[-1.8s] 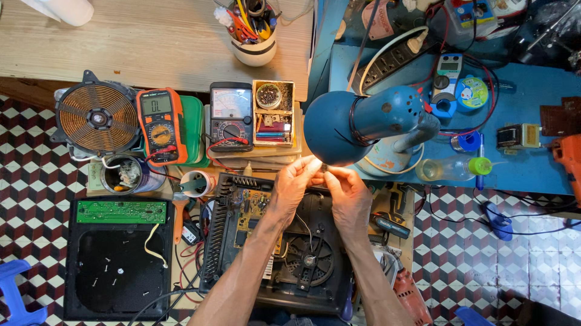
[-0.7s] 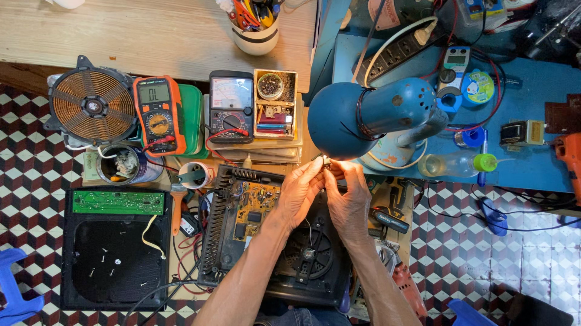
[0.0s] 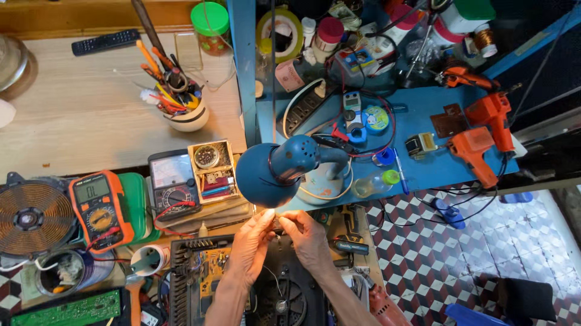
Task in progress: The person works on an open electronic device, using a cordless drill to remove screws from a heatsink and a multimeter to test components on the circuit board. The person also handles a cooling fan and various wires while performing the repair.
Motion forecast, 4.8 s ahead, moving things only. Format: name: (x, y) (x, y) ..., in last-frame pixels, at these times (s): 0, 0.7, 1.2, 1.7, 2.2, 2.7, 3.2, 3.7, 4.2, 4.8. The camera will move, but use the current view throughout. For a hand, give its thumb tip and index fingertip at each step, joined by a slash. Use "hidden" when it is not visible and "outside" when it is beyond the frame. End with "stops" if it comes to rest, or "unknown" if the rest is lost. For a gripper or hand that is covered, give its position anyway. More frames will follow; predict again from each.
small electronic component with metal legs: (275, 218) (274, 215) (278, 214) (272, 217) (266, 218) (256, 243) (233, 268) (168, 325) hidden hidden
left hand: (266, 216)/(271, 210) (265, 213)/(273, 211) (260, 212)/(277, 211) (263, 218)/(272, 217) (254, 222)/(260, 218) (249, 245)/(253, 237) (235, 277)/(229, 262) outside/(168, 315) (116, 313)/(130, 316) (168, 242)/(170, 246)
right hand: (284, 222)/(281, 218) (292, 229)/(291, 216) (282, 223)/(281, 210) (276, 234)/(279, 223) (279, 230)/(281, 227) (294, 205)/(293, 203) (280, 265)/(283, 248) (228, 301)/(231, 273) (158, 274)/(168, 261) (167, 288)/(176, 277)

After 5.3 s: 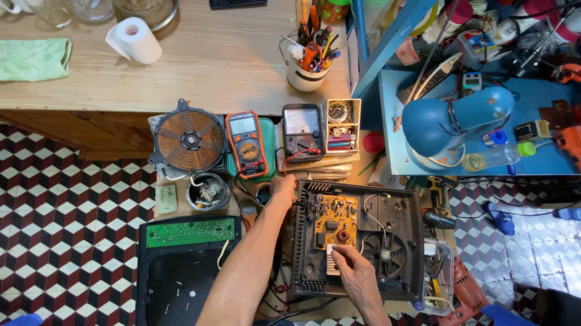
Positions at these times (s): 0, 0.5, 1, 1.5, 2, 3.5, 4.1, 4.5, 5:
red multimeter probe with lead: hidden hidden hidden hidden hidden (336, 215) (317, 219) (287, 297) outside
black multimeter probe with lead: hidden hidden hidden hidden hidden (326, 215) (331, 213) (246, 279) outside
thick black power cord: (277, 294) (277, 294) (277, 294) (261, 286) (251, 308) (195, 274) (200, 288) stops
left hand: (293, 177)/(292, 183) (287, 172)/(281, 184) (300, 169)/(293, 182) (277, 178)/(286, 174) (272, 213)/(274, 227) (251, 256)/(244, 256) (276, 242)/(272, 224) (237, 250)/(274, 251) outside
right hand: (335, 254)/(334, 250) (328, 256)/(328, 252) (299, 199)/(306, 183) (294, 170)/(284, 180) (299, 176)/(284, 174) (302, 211)/(294, 218) (332, 211)/(303, 212) (394, 239)/(341, 221) outside

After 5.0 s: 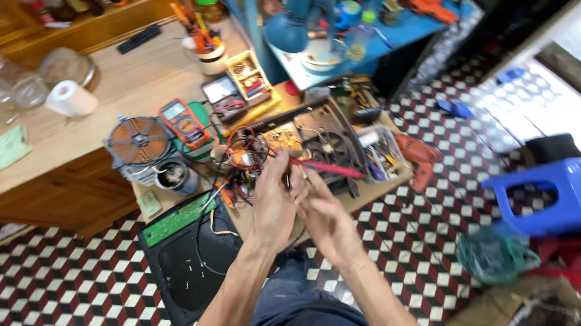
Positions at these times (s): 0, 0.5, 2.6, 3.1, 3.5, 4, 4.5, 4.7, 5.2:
small electronic component with metal legs: hidden (330, 241) hidden (368, 173) (319, 140) (281, 114) (268, 80) stops
red multimeter probe with lead: (329, 168) (382, 220) hidden (398, 232) (375, 171) (321, 113) (285, 75) (287, 69) (296, 79)
black multimeter probe with lead: (288, 177) (384, 193) hidden (385, 215) (357, 164) (308, 120) (274, 78) (275, 71) (285, 79)
left hand: (278, 159)/(297, 159) (319, 247)/(335, 252) (424, 254)/(428, 241) (370, 182)/(368, 151) (332, 143)/(334, 129) (274, 109)/(277, 106) (266, 81)/(263, 78) (269, 79)/(275, 80) (265, 79)/(269, 81)
right hand: (318, 199)/(299, 170) (385, 204)/(364, 192) unknown

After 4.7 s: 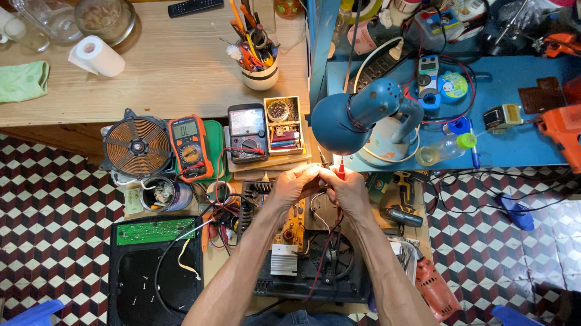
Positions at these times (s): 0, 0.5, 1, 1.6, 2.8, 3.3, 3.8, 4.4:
small electronic component with metal legs: (312, 170) (315, 160) (313, 162) (306, 168) (313, 182) (319, 180) (321, 185) (326, 191)
red multimeter probe with lead: (341, 170) (348, 186) (342, 189) (336, 192) (334, 187) (342, 186) (342, 187) (340, 193)
black multimeter probe with lead: (325, 166) (333, 180) (328, 184) (322, 188) (325, 183) (334, 182) (335, 187) (335, 193)
left hand: (313, 171)/(321, 167) (310, 162)/(315, 159) (308, 159)/(309, 160) (300, 163)/(303, 165) (312, 172)/(312, 176) (317, 187)/(315, 177) (318, 187)/(319, 182) (320, 189)/(323, 183)
right hand: (323, 172)/(323, 184) (335, 180)/(328, 180) (330, 186)/(321, 188) (325, 189)/(319, 186) (319, 183)/(318, 185) (326, 181)/(324, 186) (329, 184)/(327, 191) (335, 185)/(330, 188)

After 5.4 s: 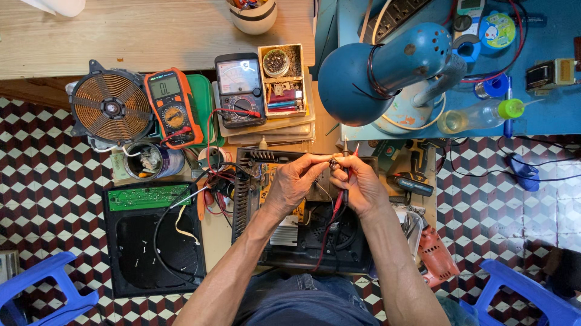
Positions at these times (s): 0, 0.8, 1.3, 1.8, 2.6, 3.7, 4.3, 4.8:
small electronic component with metal legs: (334, 165) (333, 165) (332, 167) (329, 167) (318, 157) (324, 149) (315, 165) (313, 172)
red multimeter probe with lead: (348, 174) (347, 175) (346, 176) (351, 163) (337, 184) (355, 173) (326, 195) (331, 209)
black multimeter probe with lead: (345, 168) (342, 168) (341, 169) (342, 167) (325, 190) (329, 176) (310, 196) (306, 206)
left hand: (324, 166)/(328, 156) (325, 172)/(329, 159) (323, 173)/(327, 160) (318, 171)/(322, 169) (310, 166)/(314, 163) (312, 157)/(315, 154) (304, 172)/(308, 170) (303, 180)/(307, 178)
right hand: (343, 157)/(340, 157) (341, 160)/(339, 161) (339, 161)/(337, 162) (338, 160)/(332, 157) (326, 184)/(322, 165) (354, 155)/(346, 144) (326, 187)/(320, 182) (322, 191)/(315, 181)

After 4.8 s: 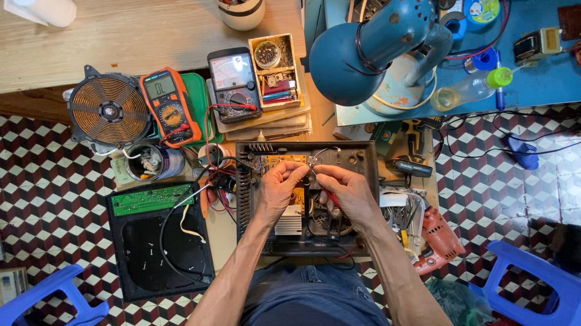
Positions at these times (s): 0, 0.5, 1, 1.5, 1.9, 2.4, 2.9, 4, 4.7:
small electronic component with metal legs: (311, 161) (310, 161) (310, 162) (309, 162) (320, 182) (324, 172) (330, 188) (324, 191) (312, 181)
red multimeter probe with lead: (331, 196) (331, 196) (332, 193) (337, 192) (340, 195) (347, 196) (351, 204) (345, 205) (335, 212)
black multimeter probe with lead: (307, 196) (306, 193) (305, 196) (304, 194) (301, 208) (306, 226) (304, 203) (304, 198) (296, 194)
left hand: (302, 170)/(306, 168) (302, 171)/(305, 169) (300, 170)/(304, 169) (300, 170)/(304, 168) (309, 180)/(314, 178) (308, 203)/(318, 210) (313, 201)/(316, 194) (315, 197)/(319, 195) (305, 189)/(307, 186)
right hand: (321, 178)/(314, 170) (320, 178)/(313, 173) (321, 174)/(315, 169) (325, 173)/(318, 173) (323, 166)/(323, 171) (332, 170)/(325, 173) (329, 177)/(331, 181) (322, 177)/(323, 182) (323, 196)/(320, 181)

